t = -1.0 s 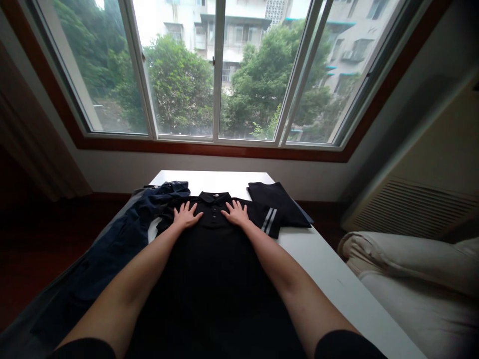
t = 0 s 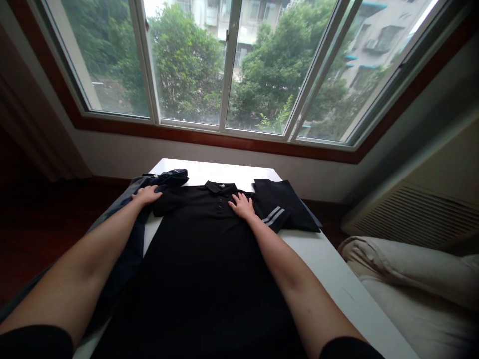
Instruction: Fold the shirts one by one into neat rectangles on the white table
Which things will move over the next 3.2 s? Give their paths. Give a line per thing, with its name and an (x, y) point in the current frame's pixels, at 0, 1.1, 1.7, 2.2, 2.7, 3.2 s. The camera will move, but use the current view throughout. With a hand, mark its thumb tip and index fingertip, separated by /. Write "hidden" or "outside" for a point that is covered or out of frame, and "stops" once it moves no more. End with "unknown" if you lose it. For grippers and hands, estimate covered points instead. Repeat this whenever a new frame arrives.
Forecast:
navy blue garment: hidden (125, 245) (131, 247) (111, 261) stops
gray garment: hidden (164, 184) (156, 181) stops
right hand: (229, 201)/(233, 195) (230, 202)/(233, 195) (228, 204)/(233, 197) (246, 199)/(247, 195) (276, 213)/(283, 211) unknown

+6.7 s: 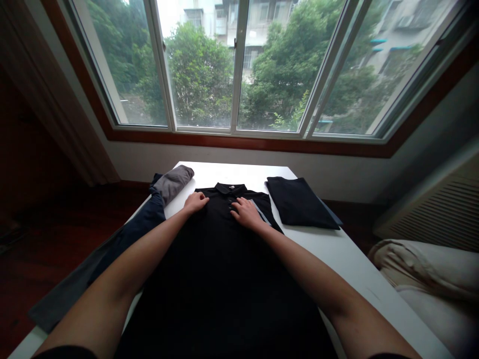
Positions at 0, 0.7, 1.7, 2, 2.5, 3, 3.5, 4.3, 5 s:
navy blue garment: (136, 227) (136, 227) (147, 230) (138, 235) (140, 223) (131, 224) (132, 225) (153, 203) (132, 218)
gray garment: (172, 182) (172, 182) (172, 182) (172, 184) (172, 184) (169, 185) (170, 186) (182, 200) (186, 187)
left hand: (209, 199)/(206, 202) (216, 199)/(215, 194) (139, 251)/(149, 229) (126, 244)/(140, 226) (127, 240)/(133, 232) (124, 251)/(125, 234) (122, 249)/(126, 224) (158, 225)/(159, 223) (177, 190)/(168, 187)
right hand: (232, 212)/(232, 204) (248, 201)/(250, 195) (261, 192)/(267, 189) (260, 194)/(263, 185) (261, 196)/(258, 192) stops

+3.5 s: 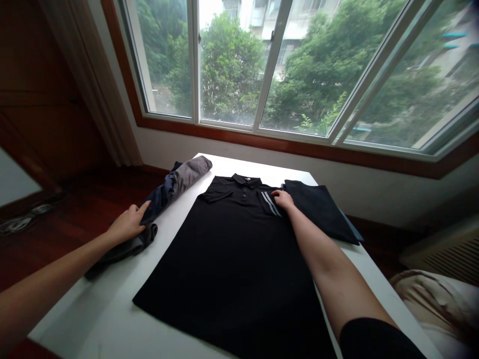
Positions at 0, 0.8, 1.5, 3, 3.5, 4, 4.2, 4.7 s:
black polo shirt with striped sleeve: (236, 247) (236, 247) (236, 247) (236, 247) (236, 243) (235, 240) (235, 240) (224, 241)
navy blue garment: (156, 201) (175, 185) (153, 198) (183, 185) (165, 196) stops
gray garment: (189, 174) (199, 188) (203, 177) (196, 186) (120, 238) stops
left hand: (144, 221)/(149, 201) (177, 206)/(177, 205) (195, 178)/(188, 174) (203, 172)/(205, 170) (308, 352)/(321, 347) outside (321, 343)/(334, 347) (248, 340)/(252, 338)
right hand: (276, 199)/(271, 195) (275, 197)/(272, 194) (276, 196)/(272, 195) (277, 196)/(272, 193) (275, 188)/(272, 189) (280, 186)/(276, 187) (281, 183)/(277, 187) (266, 171)/(262, 174)

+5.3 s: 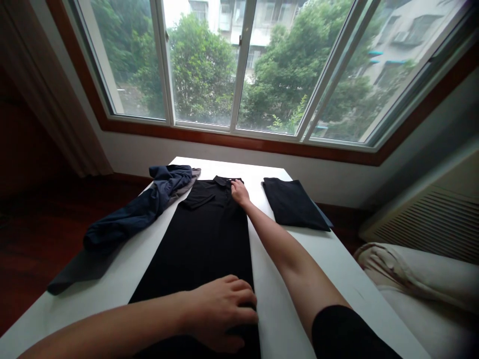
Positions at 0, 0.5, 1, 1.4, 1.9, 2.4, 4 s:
black polo shirt with striped sleeve: (206, 244) (208, 250) (213, 270) (216, 289) (222, 257) (221, 249) (221, 248)
left hand: (243, 352)/(258, 326) outside outside (249, 248)/(253, 249) (241, 203)/(242, 201) unknown
right hand: (231, 186)/(229, 182) (227, 200)/(230, 194) (249, 253)/(244, 243) (245, 275)/(242, 261) (220, 347)/(222, 327) (219, 337)/(218, 319) outside/(201, 334)

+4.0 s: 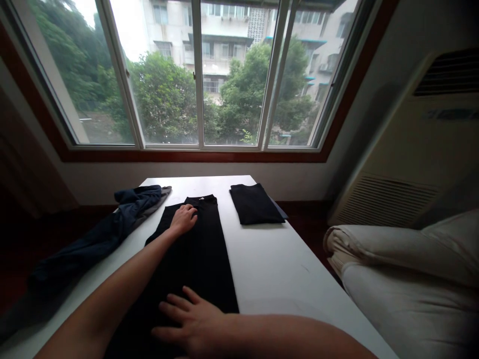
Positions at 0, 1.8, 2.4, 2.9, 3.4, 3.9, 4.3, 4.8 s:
black polo shirt with striped sleeve: (191, 257) (182, 272) (196, 275) (196, 270) (199, 266) (198, 254) (194, 264) (194, 264)
left hand: (196, 215)/(198, 212) (172, 210)/(175, 208) unknown
right hand: outside/(153, 333) outside outside outside (171, 351)/(165, 318) (163, 326)/(162, 291) outside (181, 318)/(176, 311)

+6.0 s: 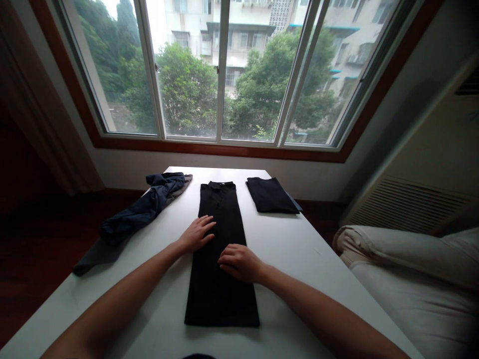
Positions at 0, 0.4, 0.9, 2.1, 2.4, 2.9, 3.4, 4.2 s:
black polo shirt with striped sleeve: (221, 237) (221, 237) (220, 236) (221, 238) (221, 238) (220, 238) (219, 233) (221, 219)
left hand: (213, 235)/(217, 223) (219, 256)/(226, 238) unknown
right hand: (220, 269)/(218, 266) (249, 251)/(241, 250) (255, 258)/(245, 250) (245, 316)/(226, 300) (236, 306)/(231, 305) (237, 293)/(223, 289) (238, 250)/(237, 245) (236, 253)/(232, 233)

